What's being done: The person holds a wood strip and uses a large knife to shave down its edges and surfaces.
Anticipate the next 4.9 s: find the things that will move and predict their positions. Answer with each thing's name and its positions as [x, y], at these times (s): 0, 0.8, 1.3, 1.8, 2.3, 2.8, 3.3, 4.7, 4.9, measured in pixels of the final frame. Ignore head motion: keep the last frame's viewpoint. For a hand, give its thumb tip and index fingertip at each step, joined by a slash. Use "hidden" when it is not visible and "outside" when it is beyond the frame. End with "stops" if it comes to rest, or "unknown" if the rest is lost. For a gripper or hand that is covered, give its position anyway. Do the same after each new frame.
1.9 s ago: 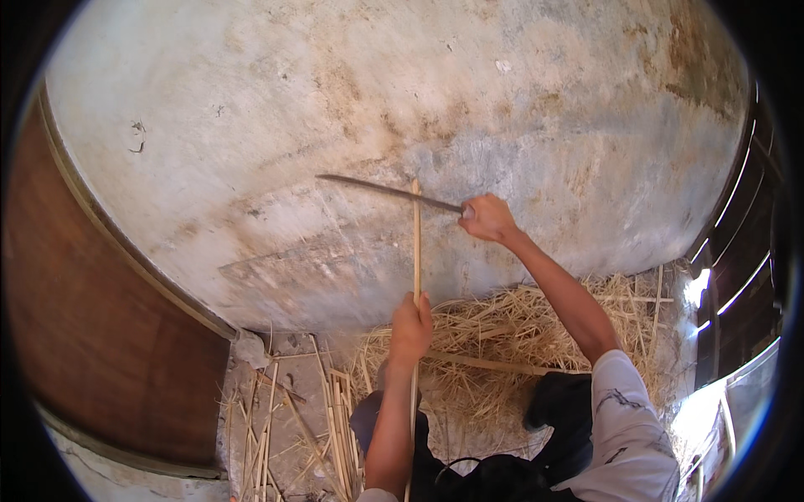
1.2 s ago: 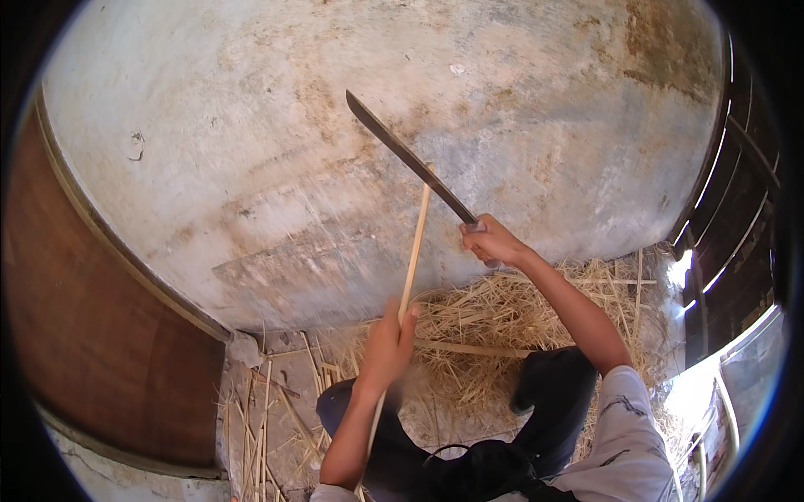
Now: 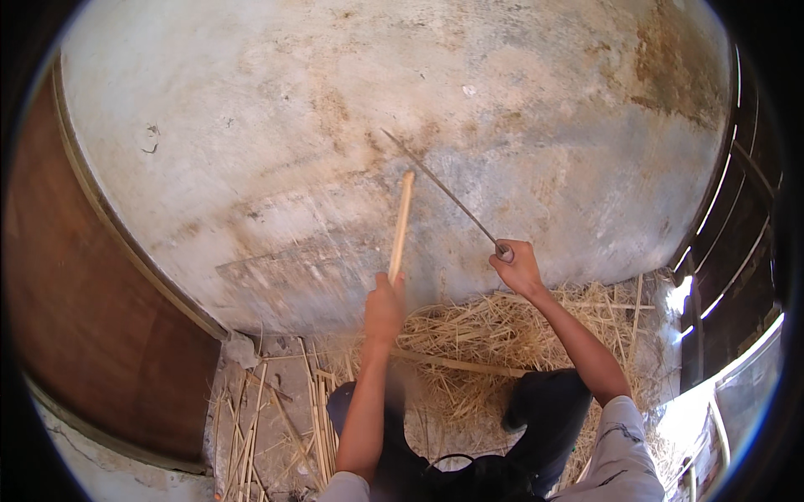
large machete knife: [445, 191] [367, 197] [382, 179] [364, 197] [379, 180] [366, 195] [382, 184] [384, 206] [382, 198]
left hand: [401, 276]/[389, 286] [411, 278]/[397, 289] [414, 276]/[405, 288] [409, 277]/[404, 291] [411, 274]/[408, 291] [407, 276]/[406, 291] [410, 278]/[409, 293] [409, 284]/[396, 291] [407, 283]/[394, 292]
right hand: [494, 258]/[499, 257] [437, 218]/[440, 216] [441, 216]/[441, 213] [432, 220]/[434, 219] [436, 219]/[438, 216] [431, 218]/[431, 215] [440, 217]/[441, 214] [441, 223]/[442, 218] [443, 222]/[444, 220]

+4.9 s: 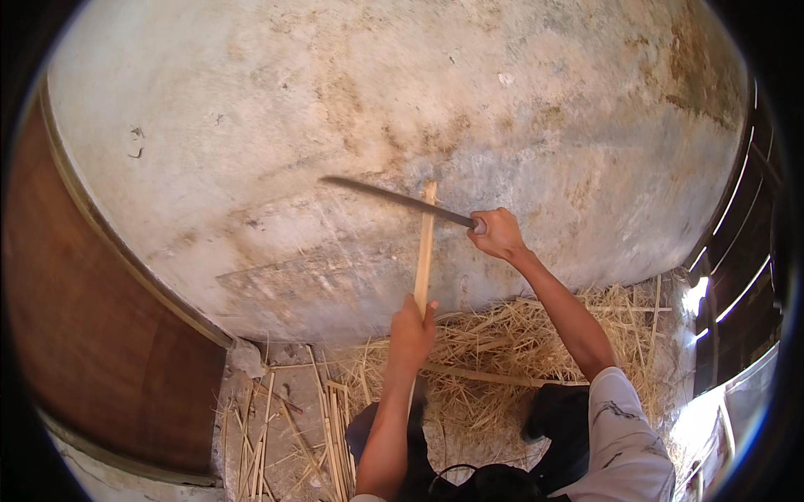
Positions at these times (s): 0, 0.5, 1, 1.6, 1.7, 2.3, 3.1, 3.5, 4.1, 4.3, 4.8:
large machete knife: [403, 200] [416, 190] [403, 227] [404, 219] [419, 185] [405, 209] [435, 172] [456, 173] [613, 215] [525, 285] [470, 356]
long bamboo strip: [420, 304] [425, 300] [420, 306] [417, 305] [429, 304] [421, 308] [443, 295] [437, 320] [474, 415] [483, 419] [481, 417]
left hand: [435, 300]/[420, 309] [442, 300]/[427, 310] [438, 301]/[423, 310] [435, 300]/[424, 306] [440, 300]/[428, 305] [438, 302]/[426, 306] [457, 295]/[441, 299] [452, 329]/[438, 325] [480, 428]/[460, 428] [485, 437]/[468, 436] [482, 437]/[464, 444]
right hand: [473, 228]/[473, 224] [479, 227]/[480, 222] [476, 237]/[477, 234] [475, 234]/[476, 232] [475, 226]/[475, 226] [476, 228]/[475, 230] [486, 223]/[491, 220] [494, 260]/[503, 257] [576, 332]/[576, 328] [571, 351]/[577, 348] [563, 358]/[563, 354]

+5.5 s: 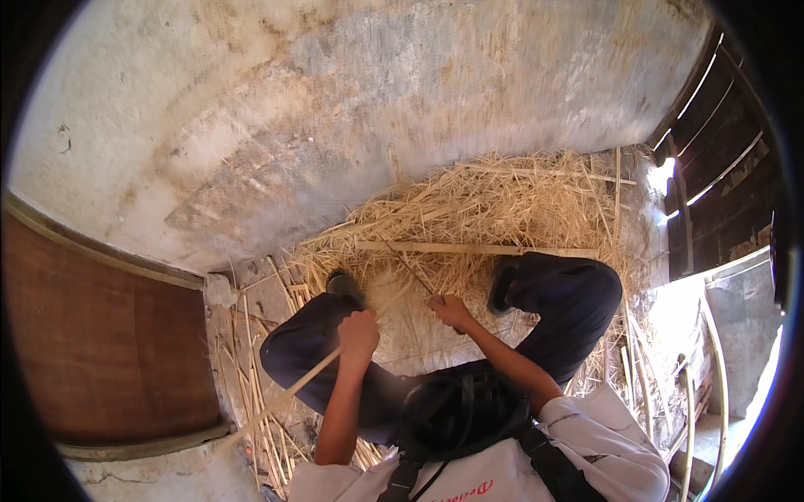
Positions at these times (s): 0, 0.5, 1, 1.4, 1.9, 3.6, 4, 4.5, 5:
large machete knife: [412, 271] [416, 295] [409, 299] [406, 296] [403, 287] [406, 300] [411, 297] [420, 307] [416, 304]
long bamboo strip: [329, 359] [333, 364] [340, 376] stops
right hand: [427, 301]/[437, 309] [430, 318]/[440, 327] [428, 323]/[441, 336] [425, 319]/[435, 330] [425, 316]/[433, 324] [424, 319]/[433, 326] [424, 315]/[435, 326] [435, 321]/[445, 328] [434, 320]/[444, 330]

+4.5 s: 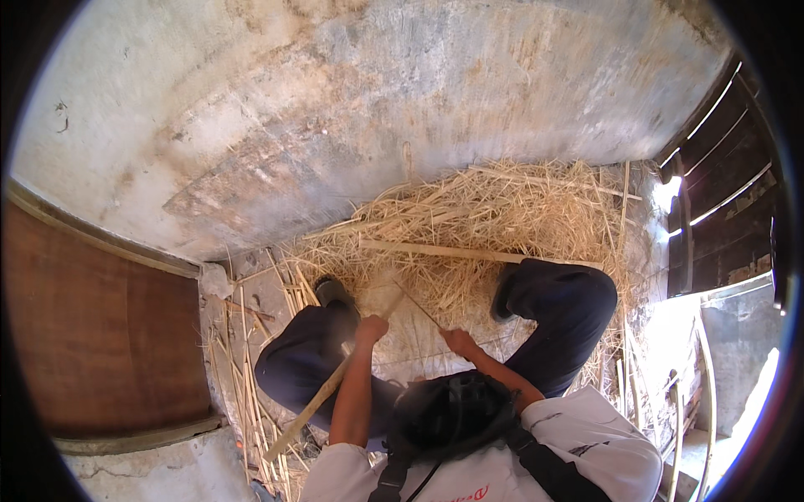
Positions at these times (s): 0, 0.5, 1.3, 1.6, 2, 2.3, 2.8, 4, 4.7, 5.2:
large machete knife: [423, 310] [420, 307] [417, 306] [395, 270] [406, 283] [420, 305] [410, 294] [422, 302] [412, 245] [411, 215]
long bamboo strip: [342, 370] [342, 373] [349, 376] [352, 379] [350, 380] [354, 380] [351, 382] [356, 375] [365, 297] [371, 311]
left hand: [384, 320]/[380, 327] [385, 322]/[381, 324] [390, 330]/[386, 329] [391, 329]/[388, 329] [391, 323]/[385, 327] [392, 323]/[386, 331] [389, 324]/[386, 330] [395, 320]/[389, 326] [369, 296]/[369, 305] [365, 320]/[380, 333]
right hand: [438, 325]/[446, 332] [438, 324]/[446, 334] [432, 321]/[443, 332] [424, 309]/[432, 319] [426, 310]/[430, 320] [433, 324]/[442, 331] [428, 319]/[436, 326] [437, 322]/[446, 332] [432, 290]/[441, 304] [454, 285]/[465, 270]

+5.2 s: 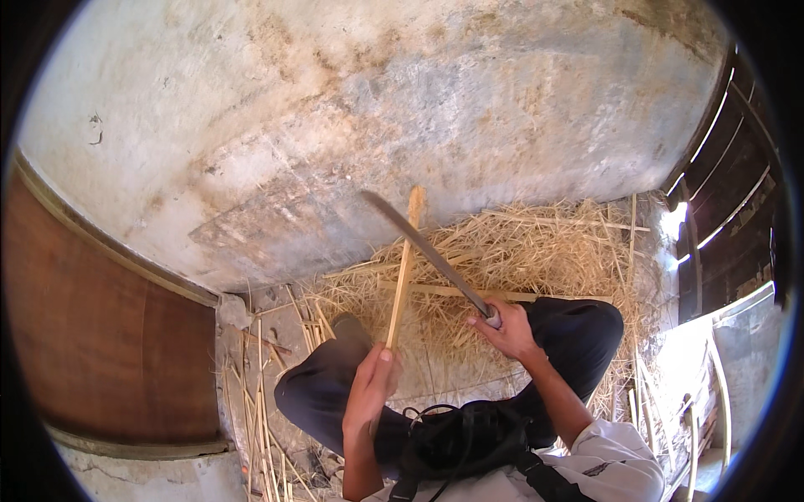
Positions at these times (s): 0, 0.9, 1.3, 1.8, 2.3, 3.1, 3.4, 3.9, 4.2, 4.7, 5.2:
large machete knife: [431, 255] [411, 262] [409, 254] [433, 232] [432, 231] [427, 234] [429, 216] [425, 240] [452, 206] [437, 185] [401, 92]
long bamboo strip: [391, 341] [409, 360] [419, 358] [426, 362] [423, 369] [423, 373] [420, 373] [414, 371] [390, 372] [316, 343] [154, 115]
left hand: [385, 349]/[399, 362] [414, 374]/[410, 375] [426, 369]/[418, 357] [431, 371]/[425, 365] [427, 384]/[417, 383] [423, 386]/[413, 388] [423, 383]/[412, 385] [418, 378]/[407, 376] [390, 383]/[384, 372] [319, 348]/[311, 339] [191, 117]/[190, 94]
right hand: [469, 320]/[480, 306] [508, 280]/[505, 274] [501, 288]/[502, 279] [514, 273]/[511, 263] [515, 279]/[518, 271] [514, 280]/[511, 268] [494, 290]/[496, 280] [506, 277]/[504, 267] [490, 294]/[497, 292] [490, 256]/[500, 257] [442, 135]/[430, 174]

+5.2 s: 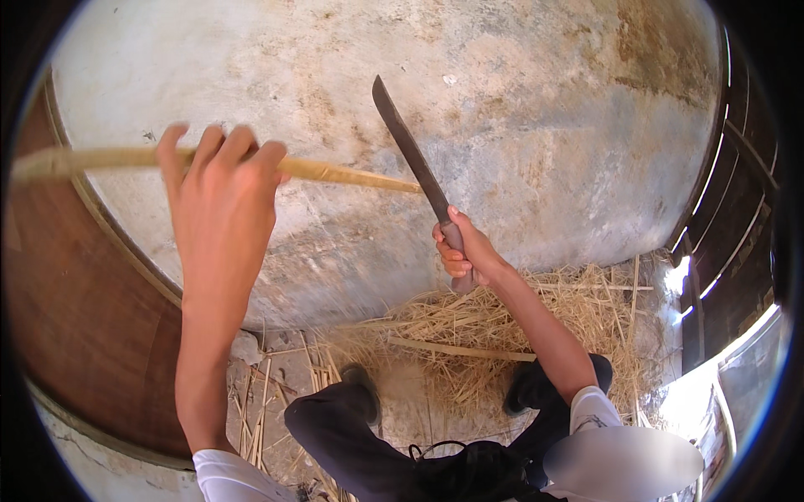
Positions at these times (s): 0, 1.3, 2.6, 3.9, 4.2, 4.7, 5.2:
large machete knife: [421, 171] [459, 182] [475, 172] [404, 130] [406, 131] [400, 139] [407, 136]
long bamboo strip: [245, 163] [320, 129] [250, 41] [227, 148] [234, 134] [223, 135] [225, 142]
left hand: [273, 173]/[274, 156] [258, 33]/[166, 78] [195, 26]/[261, 40] [189, 117]/[249, 146] [205, 100]/[269, 133] [201, 99]/[260, 132] [190, 113]/[248, 144]
right hand: [451, 208]/[440, 239] [449, 266]/[448, 267] [467, 264]/[467, 273] [421, 187]/[417, 211] [421, 186]/[419, 211] [416, 196]/[411, 223] [424, 203]/[419, 229]

